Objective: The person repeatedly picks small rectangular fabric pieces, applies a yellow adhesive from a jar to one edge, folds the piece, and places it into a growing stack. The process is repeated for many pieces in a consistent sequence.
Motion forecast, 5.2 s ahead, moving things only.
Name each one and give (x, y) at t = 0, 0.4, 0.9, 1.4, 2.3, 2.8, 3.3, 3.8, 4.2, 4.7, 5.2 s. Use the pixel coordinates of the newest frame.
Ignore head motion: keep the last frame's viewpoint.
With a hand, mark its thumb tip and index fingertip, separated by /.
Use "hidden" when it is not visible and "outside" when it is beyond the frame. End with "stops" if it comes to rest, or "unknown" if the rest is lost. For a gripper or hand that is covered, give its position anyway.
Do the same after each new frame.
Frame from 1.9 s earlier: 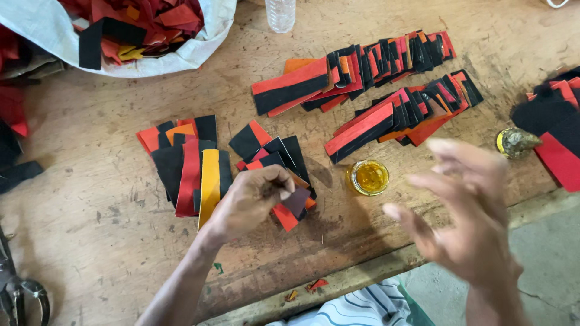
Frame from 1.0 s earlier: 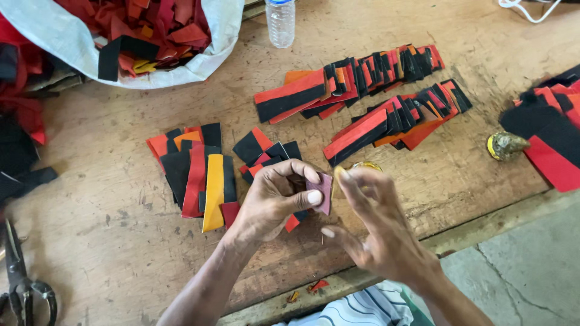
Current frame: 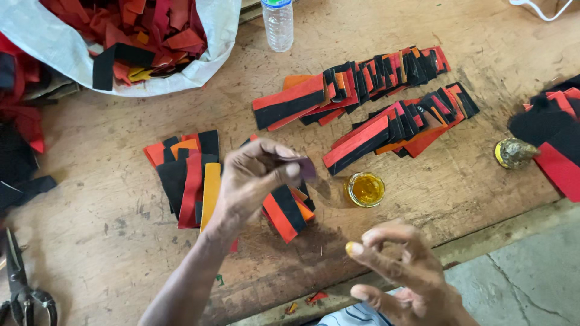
small maroon fabric piece: (303, 168) (314, 90) (309, 93) (309, 93) (309, 93) (309, 93) (309, 93) (309, 93) (309, 93) hidden hidden
orange-red and black fabric strip: (284, 211) (284, 211) (284, 211) (287, 216) (275, 205) (287, 216) (287, 209) (287, 195) (290, 89) (299, 92) (282, 107)
left hand: (296, 168)/(292, 155) (307, 102)/(307, 99) (295, 139)/(303, 135) (284, 221)/(303, 194) (283, 193)/(283, 185) (300, 203)/(306, 192) (300, 194)/(304, 183) (293, 175)/(292, 166) (291, 110)/(275, 103) (314, 118)/(306, 94) (299, 210)/(298, 194)
right hand: (353, 292)/(353, 251) (365, 255)/(366, 213) (378, 244)/(386, 204) (369, 226)/(369, 191) (376, 277)/(400, 223) (319, 264)/(324, 198) (305, 262)/(319, 207) (312, 293)/(311, 233) (357, 283)/(367, 223) (402, 238)/(423, 181) (378, 231)/(378, 190)

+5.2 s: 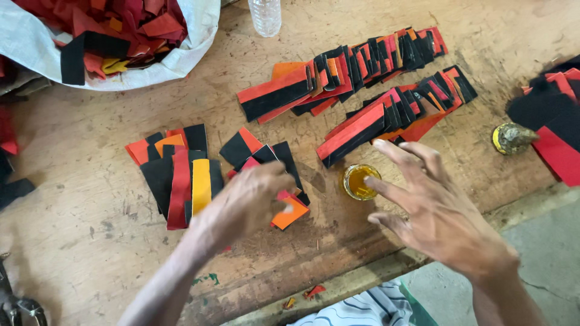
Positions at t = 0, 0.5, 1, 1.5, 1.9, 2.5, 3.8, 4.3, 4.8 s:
small orange fabric piece: (290, 212) (292, 212) (287, 201) (302, 215) (304, 211) (286, 163) (291, 86) stops
crimson and black fabric strip: (258, 177) (258, 177) (258, 177) (258, 177) (258, 177) (258, 177) (267, 198) (274, 208) (281, 226)
left hand: (290, 206)/(289, 189) (280, 221)/(287, 198) (285, 208)/(282, 191) (295, 224)/(297, 200) (295, 220)/(296, 197) (276, 172)/(271, 164) (277, 221)/(294, 192) (275, 215)/(287, 202) (294, 218)/(295, 211)
right hand: (372, 226)/(371, 184) (378, 229)/(378, 192) (376, 281)/(390, 231) (319, 272)/(325, 209) (313, 263)/(315, 219) (318, 290)/(303, 258) (355, 214)/(356, 189) (405, 233)/(426, 199) (311, 279)/(317, 209)

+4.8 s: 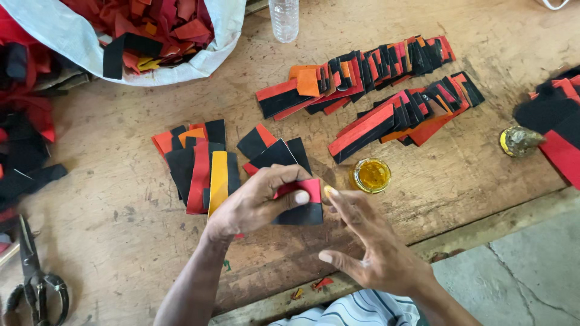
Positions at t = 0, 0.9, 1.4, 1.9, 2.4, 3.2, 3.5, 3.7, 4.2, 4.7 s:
crimson and black fabric strip: (299, 201) (298, 199) (301, 198) (303, 202) (293, 180) (297, 80) (285, 83) stops
left hand: (311, 198)/(311, 193) (309, 189)/(314, 188) (306, 187)/(311, 187) (314, 194)/(321, 191) (298, 175)/(298, 167) (305, 106)/(295, 84) (309, 114)/(306, 86) (297, 104)/(303, 90) (282, 199)/(295, 172) (297, 194)/(297, 180)
right hand: (323, 259)/(333, 191) (323, 261)/(328, 217) (318, 252)/(340, 194) (313, 255)/(329, 192) (321, 273)/(325, 216) (394, 238)/(405, 192) (400, 224)/(410, 176) (399, 221)/(399, 177) (372, 207)/(370, 179) (419, 223)/(459, 183)

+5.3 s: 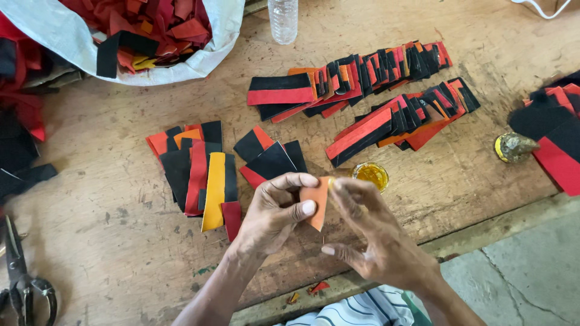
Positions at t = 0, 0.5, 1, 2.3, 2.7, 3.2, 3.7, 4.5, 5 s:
small tan-brown fabric piece: (315, 202) (309, 191) (312, 191) (297, 88) stops
wide diagonal red and black fabric piece: (267, 168) (267, 168) (267, 168) (267, 168) (289, 189) (284, 184) (294, 210) (285, 204) (283, 203)
left hand: (311, 205)/(314, 183) (305, 195)/(307, 172) (308, 195)/(310, 173) (288, 122)/(303, 111) (288, 203)/(307, 178) (293, 197)/(298, 185) (310, 196)/(313, 188) (302, 187)/(306, 184) (302, 187)/(306, 183)
right hand: (324, 257)/(336, 192) (318, 261)/(313, 226) (324, 249)/(319, 224) (391, 224)/(390, 183) (371, 207)/(371, 181) (408, 229)/(432, 186) (326, 261)/(332, 189) (325, 266)/(321, 222) (318, 278)/(317, 228)

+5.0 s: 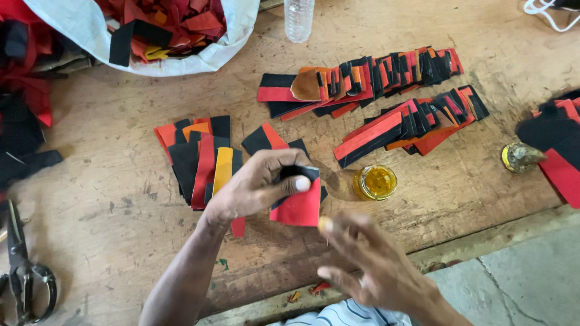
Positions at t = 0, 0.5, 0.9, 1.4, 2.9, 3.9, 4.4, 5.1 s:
wide diagonal red and black fabric piece: (297, 197) (302, 197) (271, 98) (290, 77) (282, 94) stops
small black fabric piece: (313, 204) (313, 204) (313, 204) (313, 204) (322, 190) (324, 195) (322, 193) (320, 185)
left hand: (310, 184)/(314, 181) (312, 185)/(316, 180) (284, 114)/(294, 104) (291, 108)/(307, 83) (316, 201)/(319, 177) (315, 203)/(319, 183) (315, 200)/(317, 178) (314, 191)/(315, 170)
right hand: (321, 275)/(323, 225) (312, 269)/(325, 216) (358, 263)/(362, 218) (396, 231)/(407, 192) (393, 258)/(422, 214) (323, 270)/(325, 224) (334, 274)/(330, 247) (319, 273)/(330, 226)

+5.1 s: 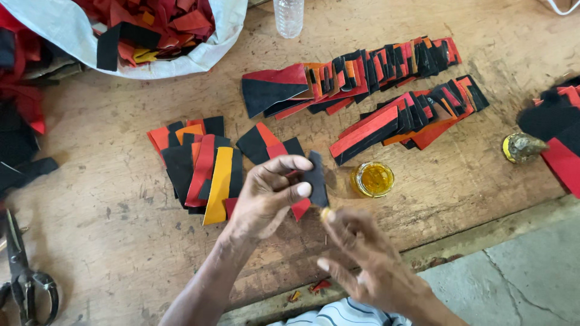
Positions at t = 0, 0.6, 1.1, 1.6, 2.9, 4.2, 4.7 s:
small black fabric piece: (315, 180) (294, 77) (292, 81) (292, 81) (292, 81) hidden hidden
pointed red and black fabric strip: (288, 163) (288, 163) (288, 163) (302, 191) (311, 220) (275, 88) (283, 74)
left hand: (310, 187)/(310, 165) (280, 86)/(290, 81) (295, 156)/(306, 145) (298, 193)/(315, 174) (311, 207)/(312, 173) (262, 107)/(268, 103) (275, 94)/(285, 91)
right hand: (319, 268)/(326, 221) (376, 235)/(383, 194) (391, 220)/(387, 180) (384, 215)/(381, 183) (327, 259)/(334, 199) (357, 264)/(354, 231) (394, 233)/(402, 199)

